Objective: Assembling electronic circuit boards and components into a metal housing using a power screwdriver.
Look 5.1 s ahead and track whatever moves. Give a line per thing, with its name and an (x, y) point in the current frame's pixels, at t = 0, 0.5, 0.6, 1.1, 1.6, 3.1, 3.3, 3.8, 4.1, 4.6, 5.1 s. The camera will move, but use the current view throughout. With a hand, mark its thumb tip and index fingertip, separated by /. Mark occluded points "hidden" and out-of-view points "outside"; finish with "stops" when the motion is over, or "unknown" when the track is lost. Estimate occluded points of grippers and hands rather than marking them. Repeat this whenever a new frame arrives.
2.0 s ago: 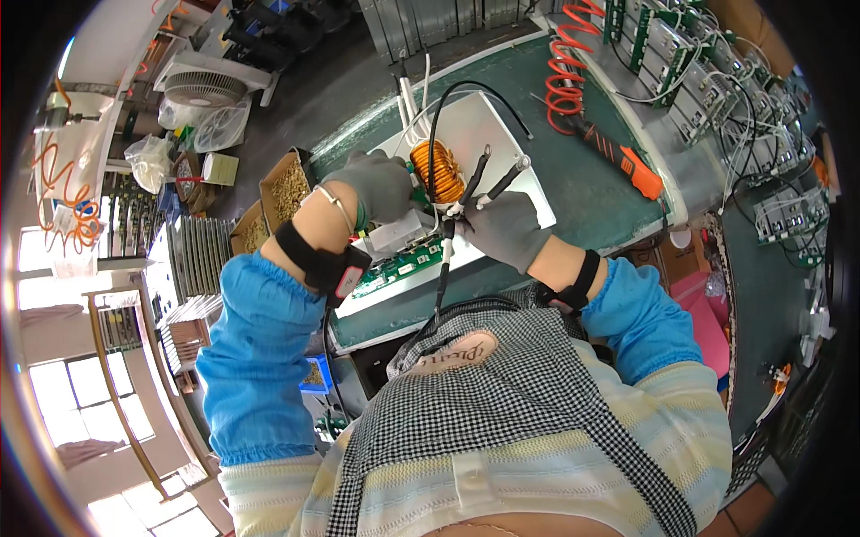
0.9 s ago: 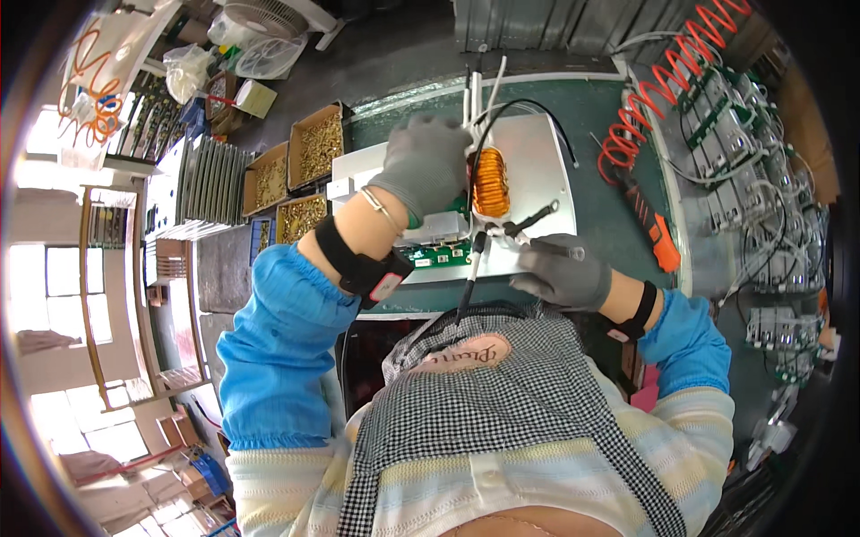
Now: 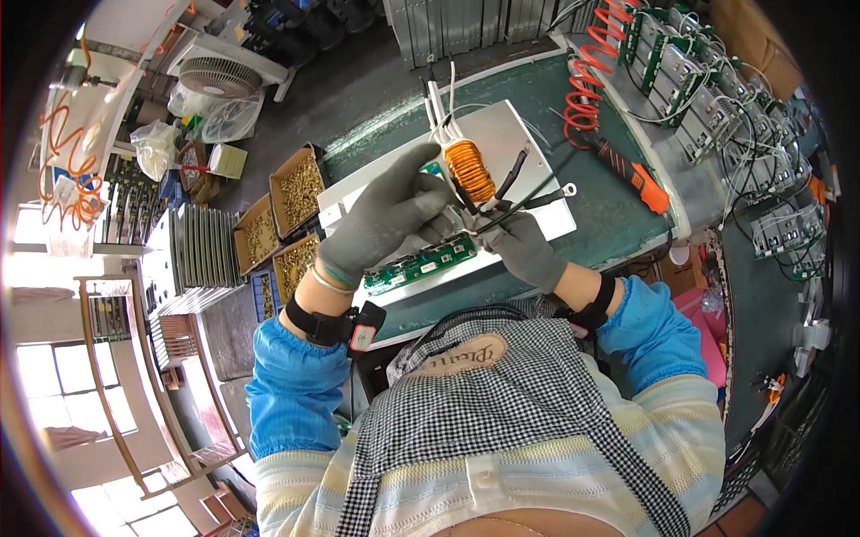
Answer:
green circuit board with heat sinks, orange coil and cables: (419, 239) (419, 223) (422, 224) (428, 224) (421, 224) (435, 218) (437, 216) (433, 215) (430, 213) (422, 214) (404, 227)
left hand: (438, 204)/(439, 154) (438, 177)/(420, 168) (439, 178)/(414, 176) (433, 183)/(412, 185) (429, 191)/(420, 186) (418, 194)/(426, 185) (419, 189)/(426, 181) (414, 190)/(433, 185) (414, 193)/(425, 189) (402, 203)/(421, 195) (312, 245)/(310, 221)
right hand: (479, 223)/(467, 228) (484, 239)/(485, 222) (485, 232)/(489, 220) (476, 221)/(477, 216) (471, 213)/(476, 206) (478, 192)/(482, 206) (481, 193)/(493, 201) (484, 196)/(491, 208) (485, 197)/(514, 186) (481, 216)/(500, 198) (580, 211)/(589, 196)

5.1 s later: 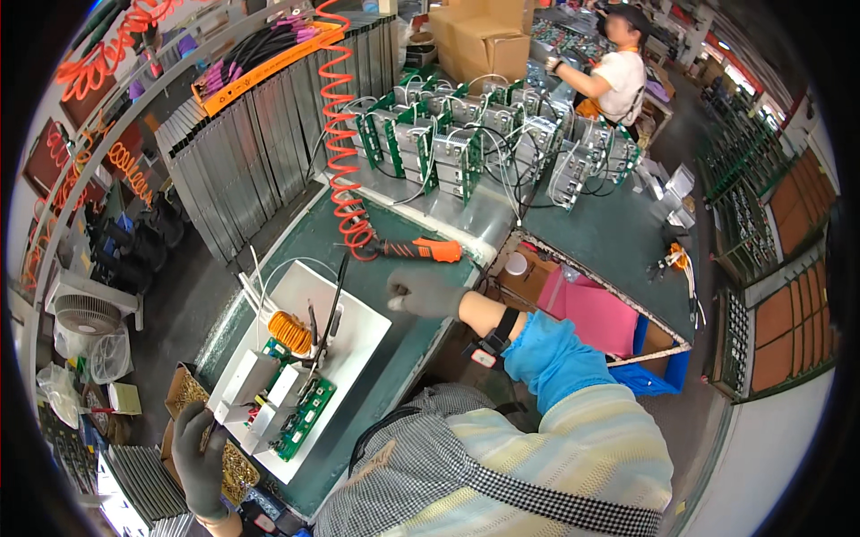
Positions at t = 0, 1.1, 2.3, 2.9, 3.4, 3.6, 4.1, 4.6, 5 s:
orange and black electric screwdriver: (419, 250) (433, 235) (413, 250) (425, 252) (407, 314) stops
silver pneumatic screwdriver with red coiled hose: (344, 199) (344, 199) (344, 199) (344, 199) (344, 199) (344, 199) (358, 192) (350, 161) (284, 241)
left hand: (220, 439)/(209, 421) (291, 516)/(289, 515) (208, 452)/(203, 445) (185, 456)/(181, 454) (162, 458)/(168, 453) (185, 480)/(187, 474) (243, 511)/(244, 505) (234, 426)/(230, 415) (304, 406)/(298, 390)
right hand: (392, 306)/(392, 290) (420, 217)/(402, 219) (443, 265)/(435, 245) (457, 263)/(450, 245) (405, 249)/(401, 237) (383, 206)/(371, 202) (360, 205)/(350, 197) (371, 116)/(352, 117) (364, 152)/(242, 122)

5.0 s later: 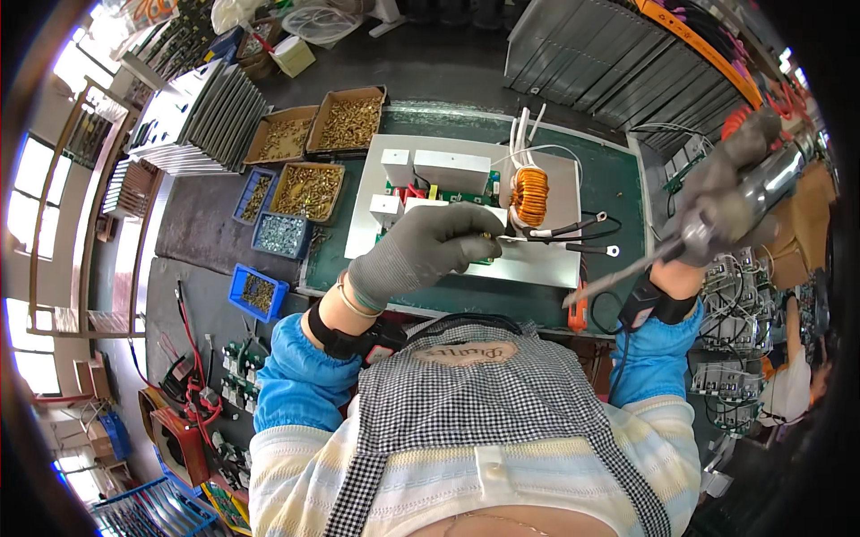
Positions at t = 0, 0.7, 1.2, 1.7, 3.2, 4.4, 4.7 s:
silver pneumatic screwdriver with red coiled hose: (732, 212) (700, 211) (710, 223) (697, 148) (527, 104) (514, 113) (527, 103)
small brass screw: hidden hidden (521, 209) (542, 145) hidden hidden hidden
left hand: (489, 252)/(494, 235) (508, 248)/(517, 234) (515, 219)/(520, 195) (494, 164)/(488, 138) (504, 284)/(501, 277) stops
right hand: (776, 243)/(760, 112) (728, 211)/(739, 167) (719, 303)/(749, 147) (726, 179)/(728, 117) (485, 155)/(469, 114) (473, 161)/(459, 119) (479, 153)/(468, 113)

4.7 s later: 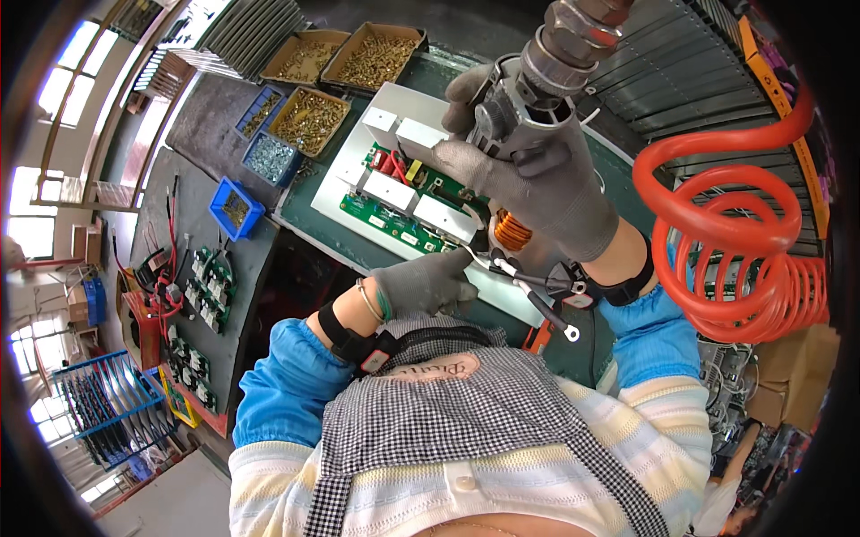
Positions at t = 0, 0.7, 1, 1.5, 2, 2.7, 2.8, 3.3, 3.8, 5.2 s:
silver pneumatic screwdriver with red coiled hose: (517, 110) (536, 119) (533, 118) (532, 117) (507, 99) (470, 91) (468, 90) (490, 82) (652, 220) (697, 270)
left hand: (469, 292)/(463, 284) (471, 295)/(461, 285) (471, 296)/(465, 283) (469, 289)/(466, 279) (482, 275)/(486, 277) (482, 282)/(483, 276) (484, 283)/(487, 275) (485, 275)/(488, 279) (396, 252)/(417, 213) (427, 201)/(452, 217)
right hand: (440, 154)/(448, 96) (461, 161)/(468, 105) (458, 157)/(471, 106) (462, 158)/(475, 100) (448, 152)/(449, 105) (417, 150)/(414, 103) (422, 148)/(416, 102) (442, 133)/(433, 87) (666, 202)/(686, 73) (722, 261)/(746, 189)

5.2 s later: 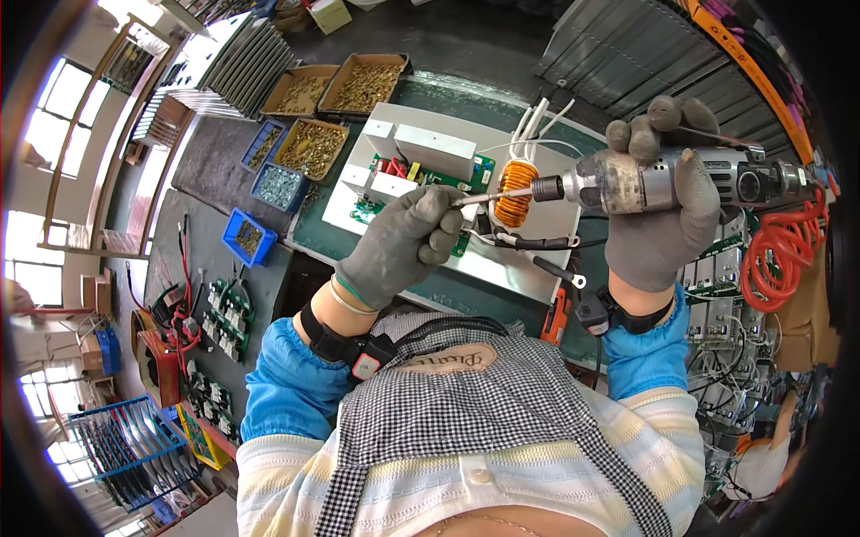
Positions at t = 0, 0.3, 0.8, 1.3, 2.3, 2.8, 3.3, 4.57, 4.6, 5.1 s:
silver pneumatic screwdriver with red coiled hose: (672, 181) (675, 169) (647, 146) (616, 129) (642, 141) (614, 134) (534, 51) (453, 90) (450, 90) (476, 99)
small brass screw: (454, 204) (468, 196) (462, 180) (453, 163) (453, 155) (424, 148) (413, 149) hidden hidden hidden
left hand: (429, 187)/(453, 203) (457, 191)/(463, 187) (466, 186)/(465, 169) (443, 245)/(446, 246) (421, 155)/(415, 169) (420, 180)/(417, 180) (418, 222)/(422, 221) (475, 245)/(473, 257) (475, 242)/(473, 255) (473, 237)/(478, 249)
right hand: (690, 165)/(690, 100) (695, 151)/(691, 103) (666, 120)/(660, 101) (619, 106)/(623, 79) (650, 120)/(654, 87) (614, 123)/(624, 66) (485, 58)/(485, 7) (410, 132)/(399, 95) (408, 133)/(396, 96) (427, 135)/(420, 88)

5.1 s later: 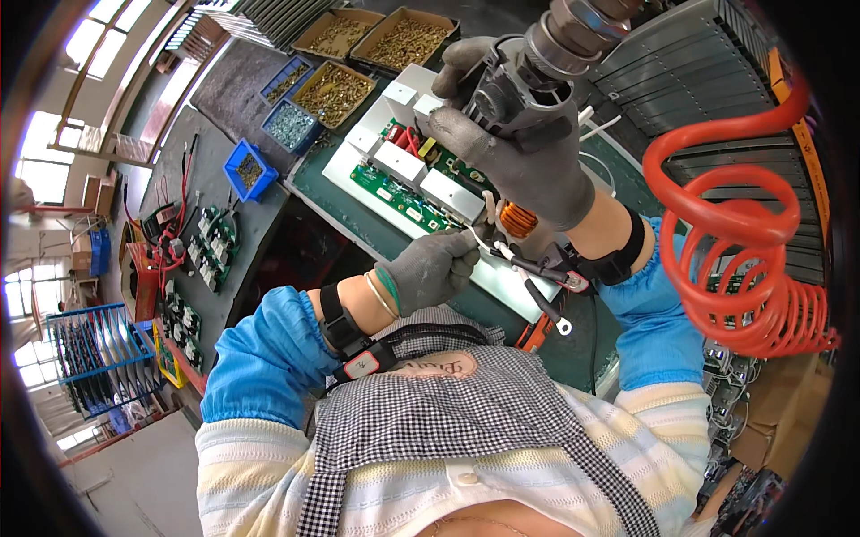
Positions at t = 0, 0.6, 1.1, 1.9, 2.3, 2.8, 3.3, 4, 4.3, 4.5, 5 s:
silver pneumatic screwdriver with red coiled hose: (511, 91) (484, 60) (469, 36) (587, 131) (640, 135) (553, 169) (504, 101) (568, 104) (553, 103) (548, 118) (565, 114)
left hand: (473, 230)/(474, 244) (470, 231)/(472, 246) (470, 232)/(471, 251) (479, 230)/(479, 244) (479, 231)/(476, 253) (497, 214)/(490, 244) (489, 207)/(489, 241) (484, 223)/(484, 239) (480, 252)/(484, 248) (478, 249)/(481, 247) (467, 266)/(473, 235)
right hand: (442, 118)/(447, 63) (423, 111)/(424, 67) (410, 77)/(422, 53) (530, 143)/(534, 94) (588, 125)/(592, 56) (477, 168)/(485, 117) (437, 144)/(442, 78) (492, 123)/(506, 60) (487, 128)/(497, 71) (489, 136)/(496, 94) (506, 122)/(518, 76)

